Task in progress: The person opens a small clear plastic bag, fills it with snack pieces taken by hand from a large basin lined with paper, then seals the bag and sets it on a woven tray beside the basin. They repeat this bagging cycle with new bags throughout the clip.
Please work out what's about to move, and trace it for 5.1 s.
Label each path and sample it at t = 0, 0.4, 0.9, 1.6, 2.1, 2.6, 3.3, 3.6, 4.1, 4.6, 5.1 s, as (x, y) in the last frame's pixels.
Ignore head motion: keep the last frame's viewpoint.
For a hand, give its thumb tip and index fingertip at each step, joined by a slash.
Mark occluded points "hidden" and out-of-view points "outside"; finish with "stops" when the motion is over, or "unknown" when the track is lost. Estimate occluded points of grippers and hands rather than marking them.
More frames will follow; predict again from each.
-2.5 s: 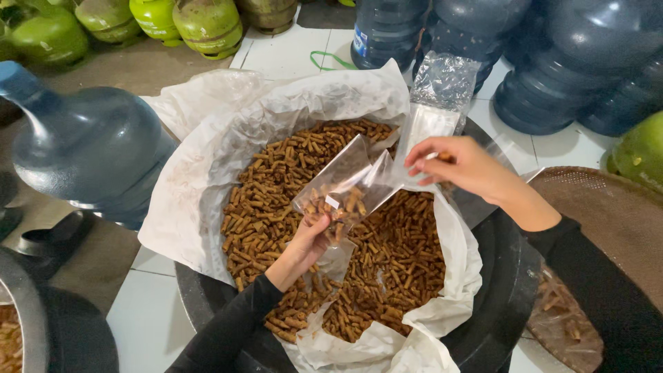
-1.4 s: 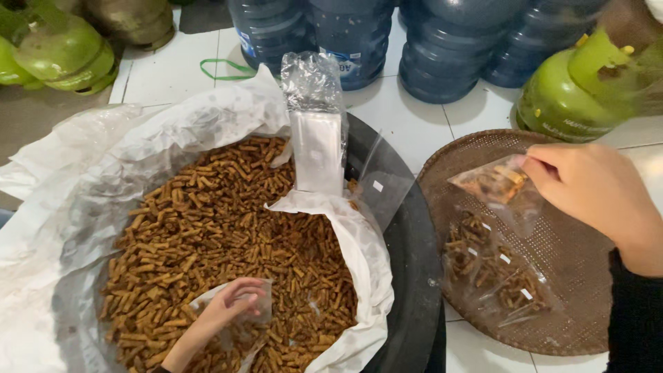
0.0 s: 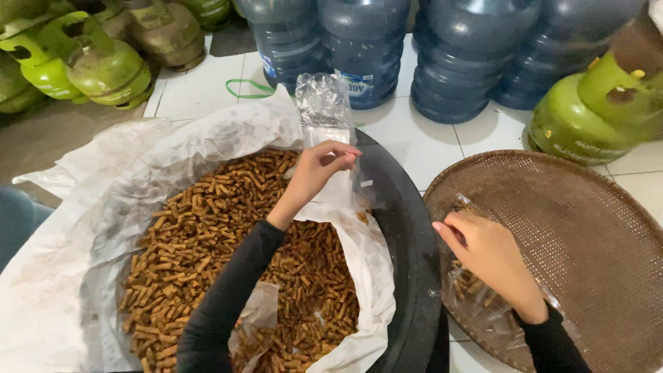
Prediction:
small clear plastic bag: (365, 182) (291, 248) (261, 312) (264, 293) (258, 297) (255, 278) (215, 280) (247, 278) (236, 278) (287, 296) (275, 288)
left hand: (351, 159)/(354, 157) (247, 261)/(244, 254) (223, 288)/(248, 279) (195, 282)/(221, 271) (189, 289)/(217, 278) (206, 290)/(212, 283) (215, 326)/(212, 305) (230, 347)/(238, 319) (136, 284)/(149, 256) (209, 293)/(216, 268) (204, 291)/(206, 262)
right hand: (437, 228)/(449, 230) (273, 303)/(291, 303) (216, 321)/(234, 319) (252, 269)/(261, 270) (244, 274)/(262, 277) (233, 294)/(246, 294) (240, 313)/(234, 307) (244, 323)/(201, 298) (227, 323)/(183, 309) (234, 320)/(195, 299) (219, 321)/(193, 289)

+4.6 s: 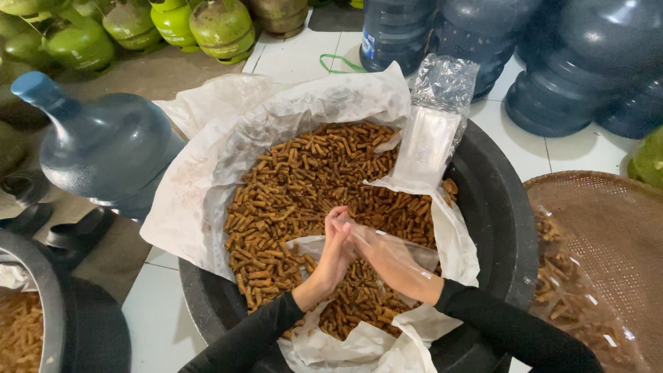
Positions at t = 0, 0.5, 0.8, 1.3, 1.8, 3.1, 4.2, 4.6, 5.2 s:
small clear plastic bag: (385, 252) (377, 242) (377, 254) (331, 207) (313, 203) (306, 205) (322, 198) stops
handful of brown snack sticks: hidden hidden hidden hidden hidden hidden (366, 235) (370, 183) (354, 182)
left hand: (344, 225)/(342, 208) (343, 221)/(338, 200) (347, 220)/(342, 204) (287, 188)/(303, 184) (270, 182)/(299, 177) (264, 181)/(296, 178) (279, 198)/(285, 204) (282, 199)/(288, 211) (282, 203)/(303, 205)
right hand: (363, 253)/(341, 224) (353, 249)/(341, 215) (349, 253)/(343, 210) (374, 232)/(359, 219) (358, 308)/(333, 280) (354, 335)/(335, 301) (369, 240)/(363, 232) (368, 184)/(364, 182) (346, 203)/(346, 178)

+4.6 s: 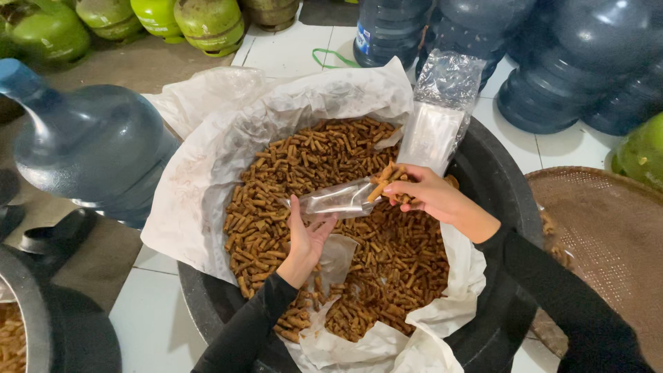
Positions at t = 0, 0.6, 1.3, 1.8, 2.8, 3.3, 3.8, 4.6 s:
small clear plastic bag: (334, 200) (333, 201) (335, 205) (346, 210) (318, 192) (319, 191) (323, 190) (329, 191)
handful of brown snack sticks: (390, 183) (374, 183) (367, 185) (351, 205) (316, 201) stops
left hand: (293, 200)/(295, 212) (292, 204)/(311, 206) (299, 204)/(327, 208) (311, 203)/(345, 214) (289, 201)/(340, 201) (299, 201)/(339, 203) (290, 198)/(339, 201) (292, 201)/(329, 206)
right hand: (389, 185)/(383, 182) (366, 205)/(364, 179) (365, 207)/(351, 187) (373, 214)/(342, 202) (365, 338)/(340, 310) (349, 332)/(331, 300) (358, 348)/(358, 326) (359, 304)/(352, 296)

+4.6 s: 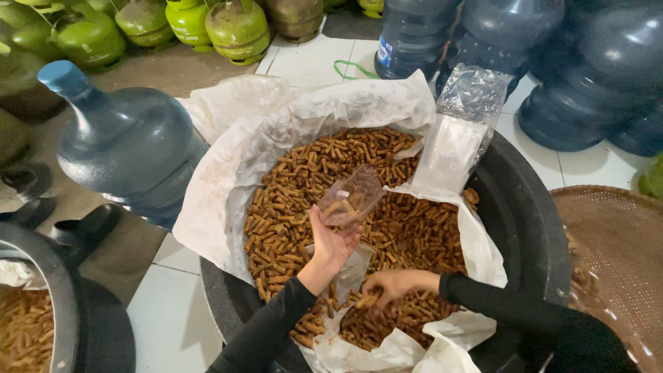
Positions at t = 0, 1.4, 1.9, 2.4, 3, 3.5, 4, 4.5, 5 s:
small clear plastic bag: (349, 199) (358, 208) (360, 210) (369, 209) (388, 201) (383, 204) (379, 198) (378, 188) (375, 195)
handful of brown snack sticks: (341, 209) (347, 220) (352, 224) hidden hidden hidden hidden hidden hidden
handful of brown snack sticks: (369, 299) (389, 169) (385, 175) (393, 185) (386, 207) (379, 209) (373, 207) stops
left hand: (313, 207)/(349, 214) (324, 209)/(346, 220) (327, 212)/(360, 222) (332, 209)/(362, 222) (367, 221)/(370, 218) (355, 213)/(358, 206) (349, 217)/(360, 205) (352, 218)/(361, 213) (349, 216)/(359, 203)
right hand: (375, 315)/(368, 306) (387, 176)/(380, 161) (380, 190)/(377, 176) (388, 202)/(379, 187) (406, 194)/(383, 188) (404, 171)/(404, 163) (392, 293)/(390, 282) (405, 362)/(384, 351) (401, 338)/(390, 335)

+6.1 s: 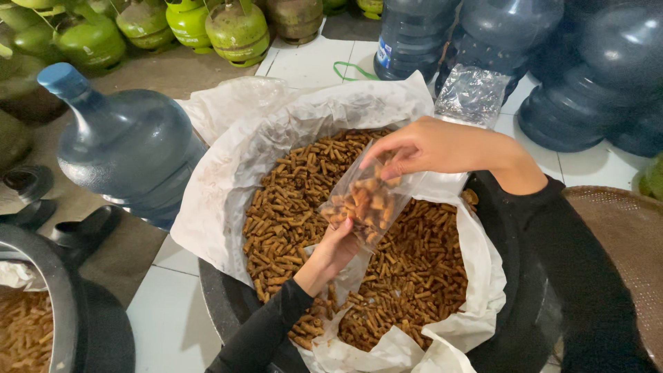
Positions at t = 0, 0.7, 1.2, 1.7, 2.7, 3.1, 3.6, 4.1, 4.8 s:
small clear plastic bag: (368, 199) (405, 235) (656, 228) (659, 279) (636, 305) stops
stack of clear plastic bags: (443, 178) (443, 178) (443, 178) (443, 178) (443, 178) (554, 136) (531, 149) (532, 147) (463, 32)
crinkled clear plastic wrapper: (470, 98) (470, 98) (470, 98) (470, 98) (476, 104) (473, 115) (455, 134) (455, 146) (519, 92)
left hand: (348, 219)/(359, 205) (373, 255)/(388, 250) (415, 253)/(418, 242) (420, 237)/(421, 233) (486, 112)/(496, 103) (485, 115)/(481, 113) (465, 128)/(473, 131) (476, 131)/(473, 126) (399, 18)/(382, 39)
right hand: (385, 177)/(366, 165) (454, 197)/(472, 200) outside outside (476, 167)/(475, 172) (483, 164)/(483, 168) (475, 175)/(482, 179) (470, 190)/(483, 180) (611, 135)/(613, 139)

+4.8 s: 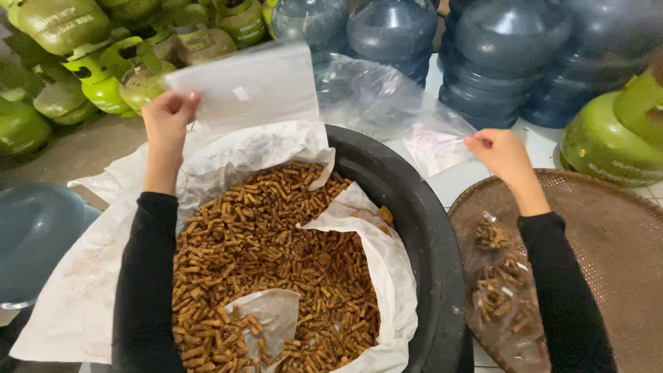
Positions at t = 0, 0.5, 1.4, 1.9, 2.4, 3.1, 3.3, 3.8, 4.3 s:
stack of clear plastic bags: (249, 91) (349, 162) (387, 157) (407, 185) (410, 219) (408, 221) (406, 221) (410, 214) (410, 214)
crinkled clear plastic wrapper: (388, 109) (464, 112) hidden hidden hidden hidden hidden hidden hidden
small clear plastic bag: hidden hidden hidden hidden hidden (397, 208) (382, 185) (291, 278) (269, 330)
left hand: (202, 84)/(197, 105) (309, 163)/(313, 167) (354, 175)/(358, 177) (377, 202)/(371, 195) (392, 190)/(395, 189) (389, 182)/(393, 180) (366, 166)/(373, 169) (267, 255)/(266, 258) (224, 286)/(251, 274)
right hand: (464, 140)/(471, 141) (470, 158)/(469, 162) (445, 185)/(459, 178) (417, 196)/(431, 207) (422, 221)/(441, 226) (425, 215)/(444, 214) (425, 215)/(447, 209) (323, 251)/(324, 242) (274, 291)/(284, 290)

